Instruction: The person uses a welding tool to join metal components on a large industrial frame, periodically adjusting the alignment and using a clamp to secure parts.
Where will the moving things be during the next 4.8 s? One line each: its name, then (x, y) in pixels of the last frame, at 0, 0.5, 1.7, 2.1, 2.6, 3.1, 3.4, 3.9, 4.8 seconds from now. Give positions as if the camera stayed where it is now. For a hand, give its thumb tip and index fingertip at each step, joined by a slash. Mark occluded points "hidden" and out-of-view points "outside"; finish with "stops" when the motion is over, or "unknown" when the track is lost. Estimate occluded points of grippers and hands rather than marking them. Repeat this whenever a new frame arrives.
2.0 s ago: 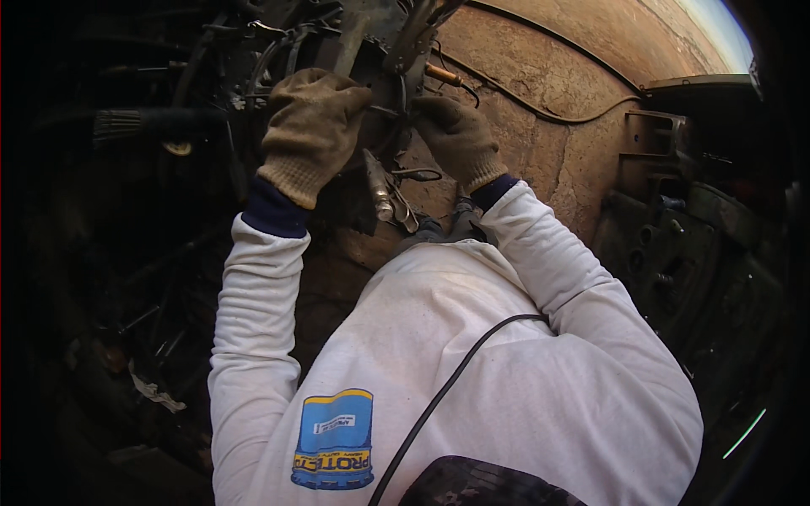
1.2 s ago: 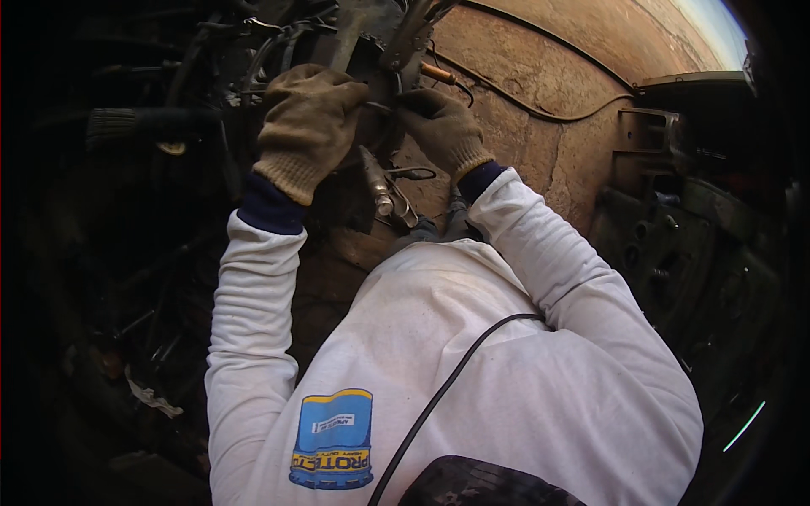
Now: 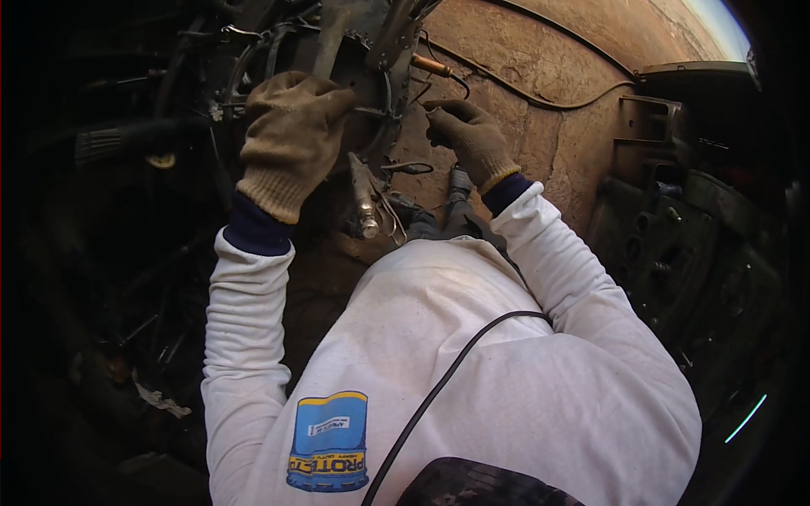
welding electrode holder: hidden hidden hidden hidden hidden hidden (666, 125) (476, 202) (445, 191)
small metal rod piece: (424, 108) (462, 103) outside hidden hidden hidden hidden hidden hidden
left hand: (341, 109)/(351, 96) (337, 109)/(348, 96) (354, 106)/(360, 100) (356, 120)/(359, 112) (352, 122)/(357, 107) (345, 112)/(350, 104) stops
right hand: (432, 111)/(425, 108) (463, 106)/(454, 105) outside unknown

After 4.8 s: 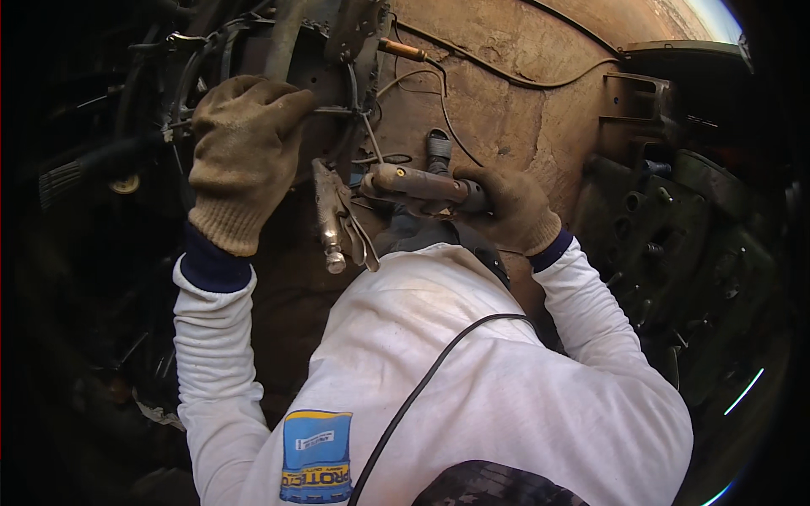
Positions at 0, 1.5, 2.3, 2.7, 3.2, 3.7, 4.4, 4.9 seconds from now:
welding electrode holder: (424, 188) (414, 185) (412, 184) (413, 186) (446, 176) (440, 164) (425, 162) (425, 159)
right hand: (459, 213)/(458, 175) (454, 208)/(450, 170) (455, 211)/(451, 171) (458, 208)/(455, 170) (480, 207)/(477, 160) (498, 191)/(481, 141) (499, 183)/(475, 130) (502, 177)/(474, 126)

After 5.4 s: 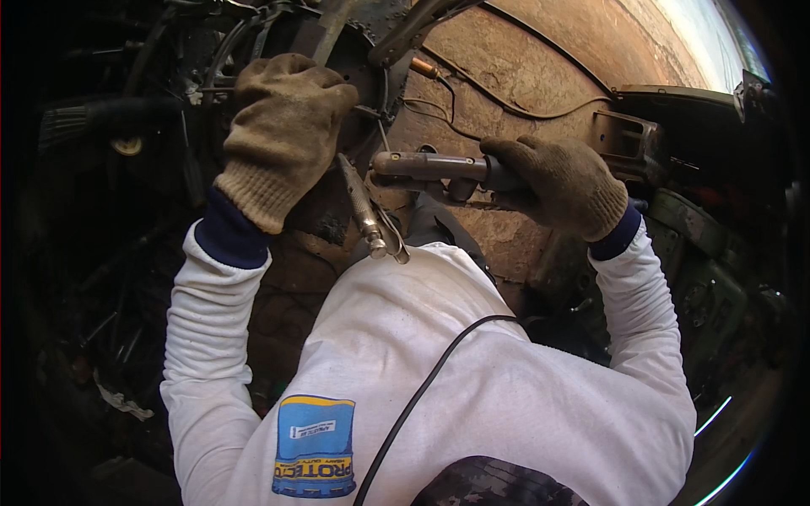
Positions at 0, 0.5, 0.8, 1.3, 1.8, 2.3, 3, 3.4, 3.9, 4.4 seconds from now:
welding electrode holder: (440, 171) (440, 168) (440, 168) (438, 167) (434, 166) (433, 167) (478, 162) (498, 138) (474, 127) (472, 123)
right hand: (507, 196)/(490, 147) (508, 194)/(490, 148) (504, 193)/(490, 145) (501, 196)/(489, 147) (498, 200)/(488, 151) (496, 196)/(485, 153) (516, 213)/(513, 162) (520, 194)/(505, 153) (510, 174)/(489, 140) (509, 175)/(487, 140)

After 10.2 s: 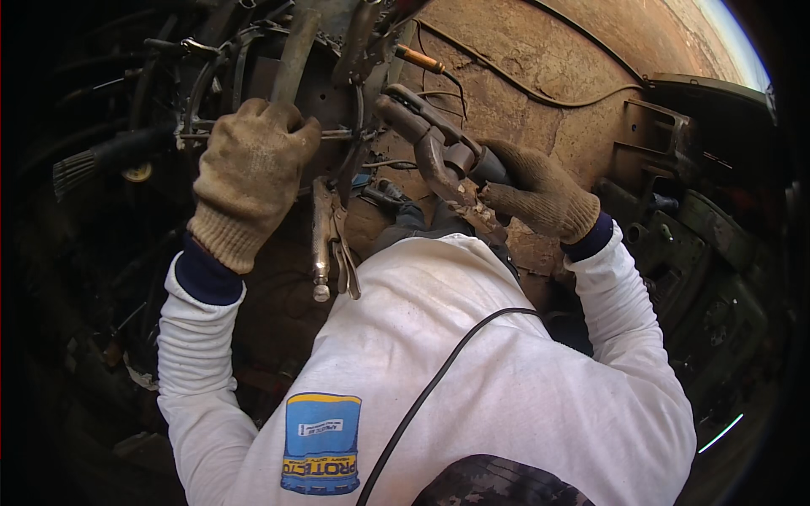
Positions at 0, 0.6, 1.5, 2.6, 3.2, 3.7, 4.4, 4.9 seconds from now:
welding electrode holder: (440, 142) (437, 122) (428, 122) (430, 131) (526, 83) (468, 67) (445, 82) (467, 74)
right hand: (481, 198)/(466, 148) (485, 168)/(473, 136) (477, 162)/(470, 128) (476, 182)/(466, 152) (543, 132)/(535, 99) (486, 106)/(486, 70) (464, 127)/(474, 78) (474, 119)/(475, 88)

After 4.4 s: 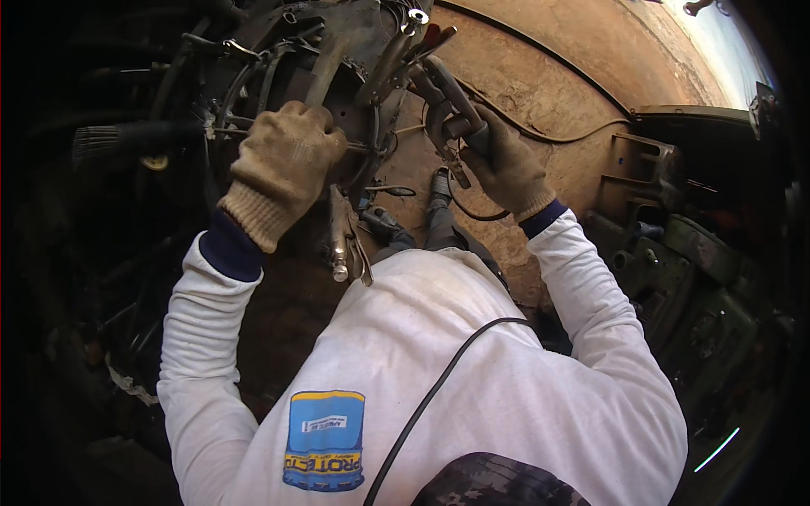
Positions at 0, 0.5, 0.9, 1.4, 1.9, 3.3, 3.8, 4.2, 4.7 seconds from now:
welding electrode holder: (449, 111) (469, 105) (460, 107) (467, 103) (476, 111) (545, 211) (552, 207) (544, 208) (549, 204)
left hand: (316, 148)/(328, 138) (317, 146)/(329, 137) (316, 148)/(326, 139) (328, 149)/(334, 141) (339, 151)/(348, 139) (329, 133)/(351, 113) (251, 136)/(253, 90) (373, 278)/(364, 263) (377, 165)/(377, 163)
right hand: (464, 151)/(474, 109) (473, 143)/(475, 118) (470, 147)/(474, 118) (475, 151)/(479, 120) (482, 138)/(482, 114) (540, 231)/(537, 220) (544, 230)/(548, 218) (531, 236)/(533, 228) (539, 224)/(525, 216)

